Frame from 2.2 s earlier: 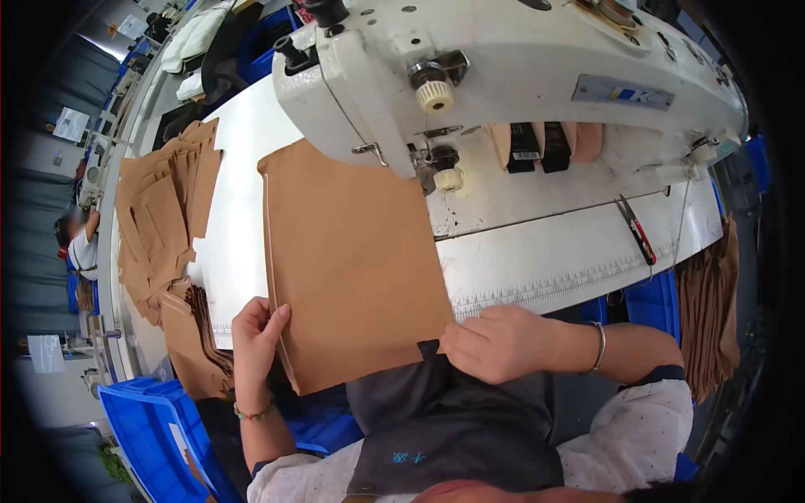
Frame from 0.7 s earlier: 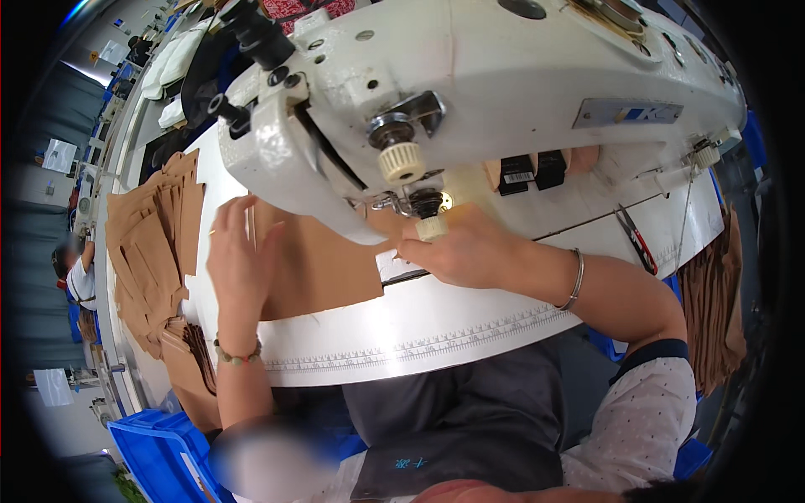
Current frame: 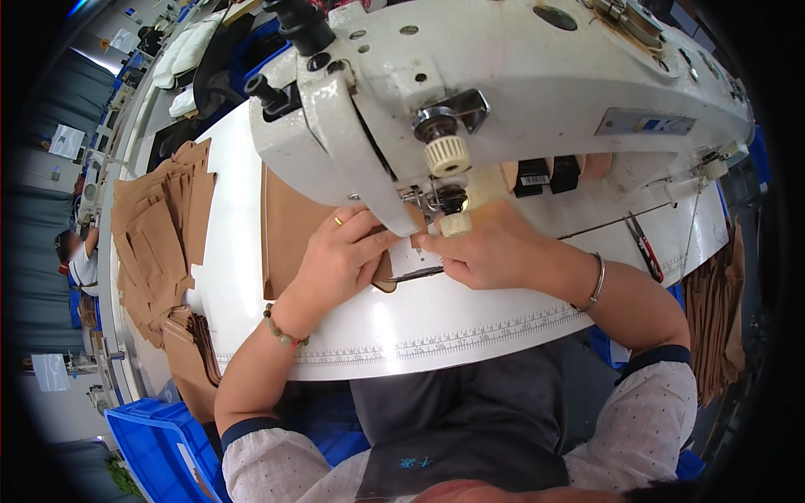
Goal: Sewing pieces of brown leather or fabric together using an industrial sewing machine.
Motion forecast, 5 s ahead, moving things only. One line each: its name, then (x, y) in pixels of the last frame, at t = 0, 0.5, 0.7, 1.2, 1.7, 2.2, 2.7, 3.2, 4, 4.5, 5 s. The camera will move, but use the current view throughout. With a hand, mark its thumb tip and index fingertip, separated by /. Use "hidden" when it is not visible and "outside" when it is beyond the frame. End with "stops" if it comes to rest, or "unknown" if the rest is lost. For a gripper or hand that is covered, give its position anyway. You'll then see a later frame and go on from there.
brown fabric pouch lining: (296, 220) (281, 211) (280, 211) (281, 202) (270, 264) (329, 296) (334, 294) (340, 293) (345, 289) (343, 285) (301, 268)
left hand: (374, 245)/(402, 230) (370, 208)/(373, 207) (362, 215)/(372, 208) (363, 217)/(379, 204) (372, 239)/(361, 204) (402, 232)/(388, 230) (406, 228)/(390, 222) (409, 220)/(392, 209) (407, 210)/(408, 180) (405, 205)/(406, 173) (407, 286)/(383, 237)
right hand: (444, 258)/(431, 247) (443, 242)/(453, 240) (444, 241)/(453, 239) (446, 247)/(424, 227) (430, 312)/(418, 290) (432, 298)/(422, 290) (439, 298)/(432, 287) (445, 290)/(433, 279) (448, 285)/(432, 274) (448, 278)/(437, 268) (454, 314)/(445, 309)

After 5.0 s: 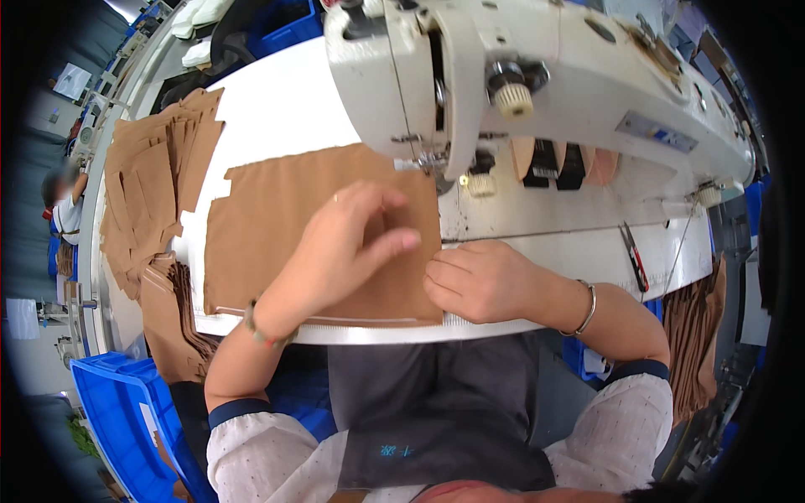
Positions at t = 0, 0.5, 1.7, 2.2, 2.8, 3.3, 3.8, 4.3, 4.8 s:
brown fabric pouch lining: (302, 224) (323, 237) (329, 237) (323, 232) (318, 223) (309, 190) (295, 157) (307, 158) (308, 158)
left hand: (409, 255)/(391, 204) (414, 308)/(413, 306) (410, 325)/(406, 322) (424, 290)/(418, 270) (418, 288)/(419, 245) (414, 238)/(411, 199) (412, 198)/(412, 161) (406, 226)/(417, 212) (398, 235)/(416, 216)
right hand: (449, 291)/(442, 284) (439, 322)/(436, 309) (446, 327)/(440, 322) (449, 332)/(441, 324) (450, 322)/(452, 316) (444, 268)/(450, 266) (444, 220)/(440, 214) (440, 210)/(439, 211) (454, 231)/(447, 224)

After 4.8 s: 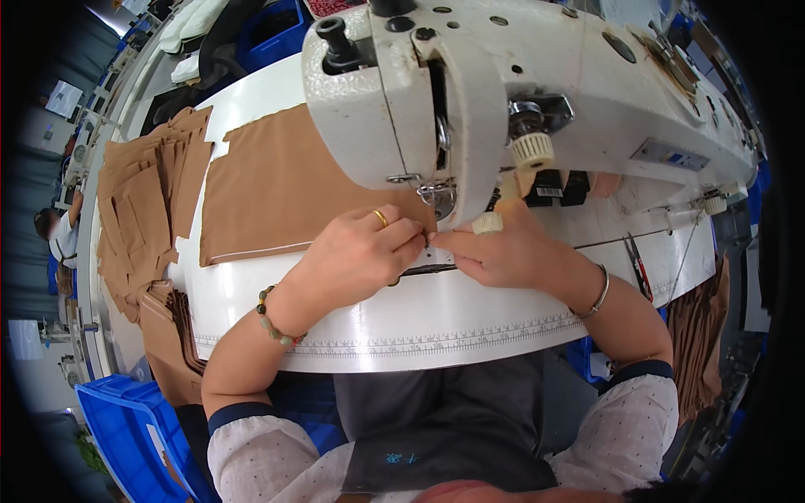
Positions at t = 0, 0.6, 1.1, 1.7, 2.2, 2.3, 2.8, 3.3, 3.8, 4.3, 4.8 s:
brown fabric pouch lining: (299, 182) (275, 180) (243, 170) hidden hidden hidden hidden hidden (396, 348) (418, 359) (408, 419)
left hand: (397, 259)/(415, 239) (383, 217)/(398, 203) (321, 197)/(333, 170) (371, 278)/(362, 275) (496, 308)/(497, 299) (499, 307)/(502, 299) (509, 303)/(523, 294) (493, 292)/(519, 284) (328, 323)/(311, 289) (391, 310)/(384, 303) (380, 353)/(387, 347)
right hand: (455, 252)/(447, 245) (448, 229)/(447, 225) (418, 222)/(426, 216) (366, 257)/(374, 252) (431, 238)/(438, 233) (434, 240)/(440, 234) (448, 261)/(452, 255) (450, 290)/(455, 282) (459, 366)/(449, 339) (480, 373)/(511, 320) (475, 382)/(478, 366)

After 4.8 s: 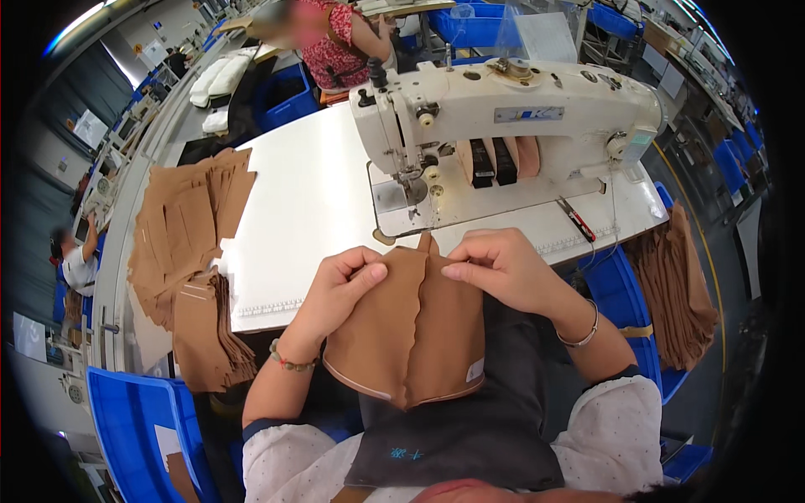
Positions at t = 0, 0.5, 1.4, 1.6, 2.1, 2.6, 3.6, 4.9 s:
brown fabric pouch lining: (409, 324) (404, 323) (357, 256) (361, 255) (358, 247) (356, 243) (357, 243) (327, 230)
left hand: (384, 270)/(389, 273) (381, 256)/(391, 262) (392, 214)/(391, 209) (400, 208)/(397, 205) (398, 199)/(397, 183) (397, 200)/(397, 184) (392, 199)/(392, 184) (419, 254)/(411, 211)
right hand: (448, 273)/(450, 270) (448, 278)/(455, 276) (409, 269)/(412, 265) (423, 261)/(412, 252) (419, 253)/(413, 240) (423, 249)/(414, 240) (421, 250)/(417, 239) (426, 233)/(418, 223)

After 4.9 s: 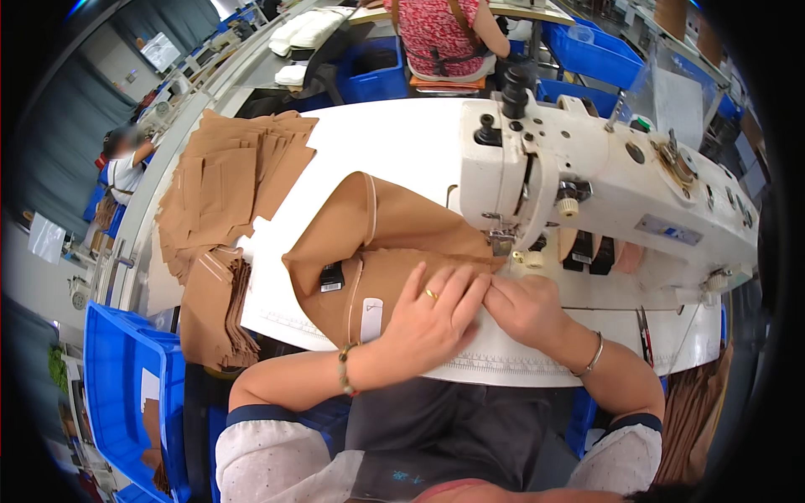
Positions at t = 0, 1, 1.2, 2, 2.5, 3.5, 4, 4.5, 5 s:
brown fabric pouch lining: (377, 258) (389, 246) (388, 246) (384, 208) (384, 207) (300, 169) (392, 261) (379, 296) (377, 349)
left hand: (473, 321)/(484, 273) (458, 297)/(472, 272) (463, 298)/(479, 270) (465, 243)/(466, 234) (469, 242)/(468, 235) (263, 222)/(266, 208) (422, 284)/(407, 254) (357, 279)/(356, 280) (329, 287)/(326, 259)
right hand: (490, 300)/(486, 287) (481, 319)/(477, 303) (478, 323)/(476, 307) (488, 287)/(486, 270) (490, 288)/(487, 269) (486, 287)/(483, 277) (473, 324)/(469, 301) (459, 318)/(470, 281) (411, 324)/(432, 325)

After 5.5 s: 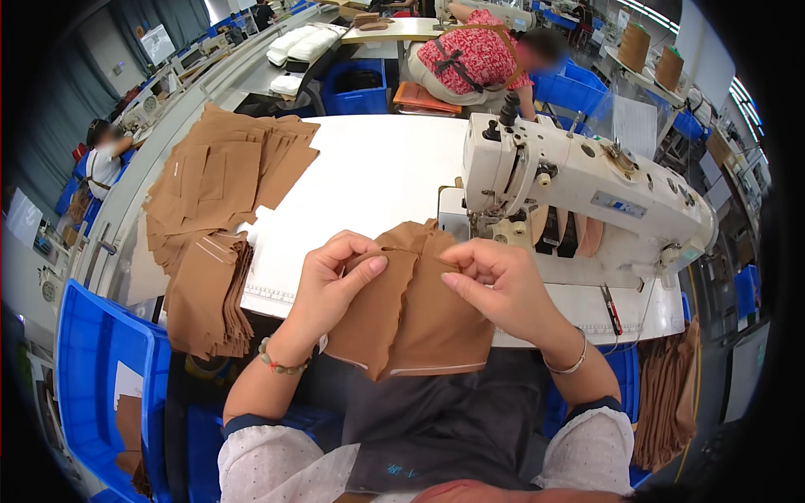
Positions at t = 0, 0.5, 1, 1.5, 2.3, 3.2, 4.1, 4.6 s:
brown fabric pouch lining: (409, 302) (388, 283) (379, 262) (398, 259) (407, 256) (386, 238) (377, 213) (373, 214)
left hand: (382, 261)/(383, 256) (356, 233)/(363, 232) (442, 236)/(442, 234) (450, 244)/(448, 231) (456, 229)/(462, 215) (451, 274)/(463, 254) (452, 234)/(455, 227) (455, 234)/(454, 231)
right hand: (451, 278)/(444, 272) (419, 302)/(396, 285) (439, 297)/(446, 297) (459, 304)/(457, 292) (463, 294)/(468, 284) (465, 294)/(462, 279) (472, 271)/(468, 256) (475, 271)/(470, 255)

